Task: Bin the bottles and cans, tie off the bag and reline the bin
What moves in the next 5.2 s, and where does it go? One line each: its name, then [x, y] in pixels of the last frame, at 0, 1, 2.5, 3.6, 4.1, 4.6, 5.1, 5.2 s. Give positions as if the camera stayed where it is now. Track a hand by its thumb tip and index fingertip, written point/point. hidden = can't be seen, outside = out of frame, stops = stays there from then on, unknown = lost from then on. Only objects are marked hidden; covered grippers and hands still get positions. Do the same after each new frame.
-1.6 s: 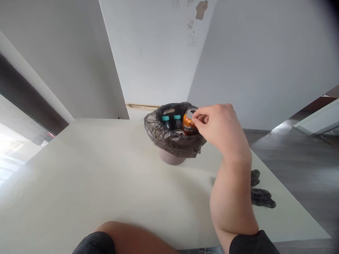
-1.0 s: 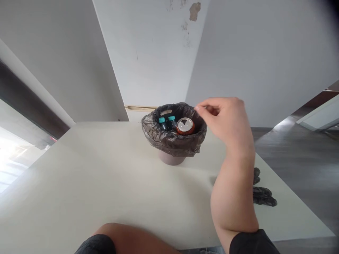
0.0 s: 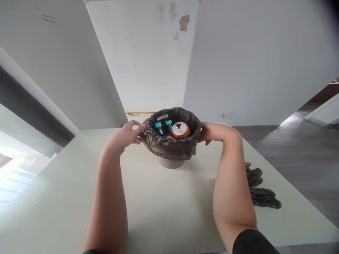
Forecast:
filled black trash bag: [172, 138] [166, 120] [174, 120] [176, 122] [175, 125] [176, 124] [179, 128] [179, 127]
left hand: [148, 126]/[141, 128] [141, 119]/[141, 108] [116, 111]/[124, 119] [95, 109]/[96, 99] [141, 106]/[144, 104] [121, 92]/[132, 108] [121, 95]/[132, 108] [123, 97]/[136, 105]
right hand: [196, 143]/[192, 133] [165, 151]/[177, 147] [219, 95]/[216, 109] [246, 102]/[258, 95] [204, 105]/[210, 107] [232, 77]/[221, 100] [226, 84]/[225, 100] [219, 92]/[223, 98]

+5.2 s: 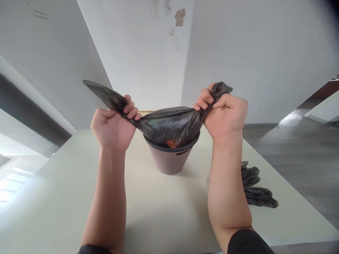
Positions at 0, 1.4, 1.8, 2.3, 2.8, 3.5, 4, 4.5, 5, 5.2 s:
filled black trash bag: [171, 126] [170, 128] [166, 132] [166, 131] [168, 133] [167, 133] stops
left hand: [112, 95]/[126, 104] [169, 117]/[165, 131] [149, 104]/[151, 112] [146, 103]/[148, 113] [160, 116]/[163, 122] [159, 123]/[160, 131] [170, 125]/[168, 128] [164, 119]/[165, 125] [161, 121]/[163, 119] [166, 115]/[164, 114]
right hand: [213, 90]/[217, 96] [185, 96]/[168, 91] [165, 127]/[163, 125] [190, 89]/[193, 105] [168, 113]/[174, 122] [166, 126]/[168, 129] [164, 126]/[165, 118] [162, 126]/[170, 114] [168, 113]/[174, 108] [172, 106]/[174, 108]

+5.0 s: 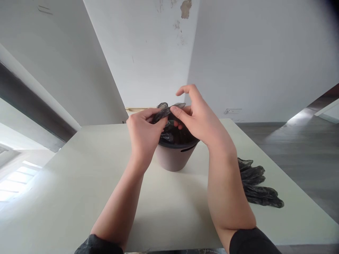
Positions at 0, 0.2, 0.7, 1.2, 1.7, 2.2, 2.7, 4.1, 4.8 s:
left hand: [166, 117]/[168, 115] [172, 111]/[169, 110] [172, 115]/[167, 119] [170, 119]/[180, 121] [172, 114]/[166, 128] [173, 114]/[174, 126] [170, 114]/[173, 114] [157, 115]/[160, 118] [155, 115]/[158, 116]
right hand: [174, 109]/[180, 104] [178, 102]/[180, 104] [176, 101]/[177, 104] [181, 101]/[179, 101] [180, 107]/[174, 112] [174, 125]/[180, 128] [181, 121]/[186, 127] [201, 117]/[202, 123] [214, 118]/[209, 120]

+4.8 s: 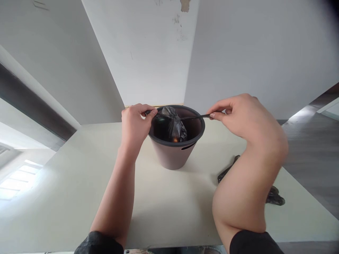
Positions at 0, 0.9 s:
left hand: [153, 112]/[156, 113] [165, 110]/[166, 109]
right hand: [214, 114]/[208, 117] [180, 105]/[171, 95]

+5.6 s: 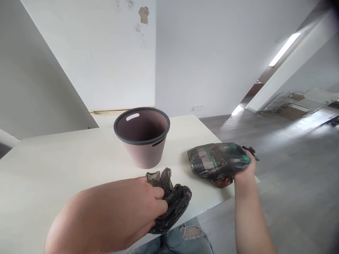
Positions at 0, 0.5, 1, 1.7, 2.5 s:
filled black trash bag: hidden [218, 163] [214, 157] stops
empty crumpled black trash bag: hidden [176, 197] [143, 129] [93, 115] [117, 90]

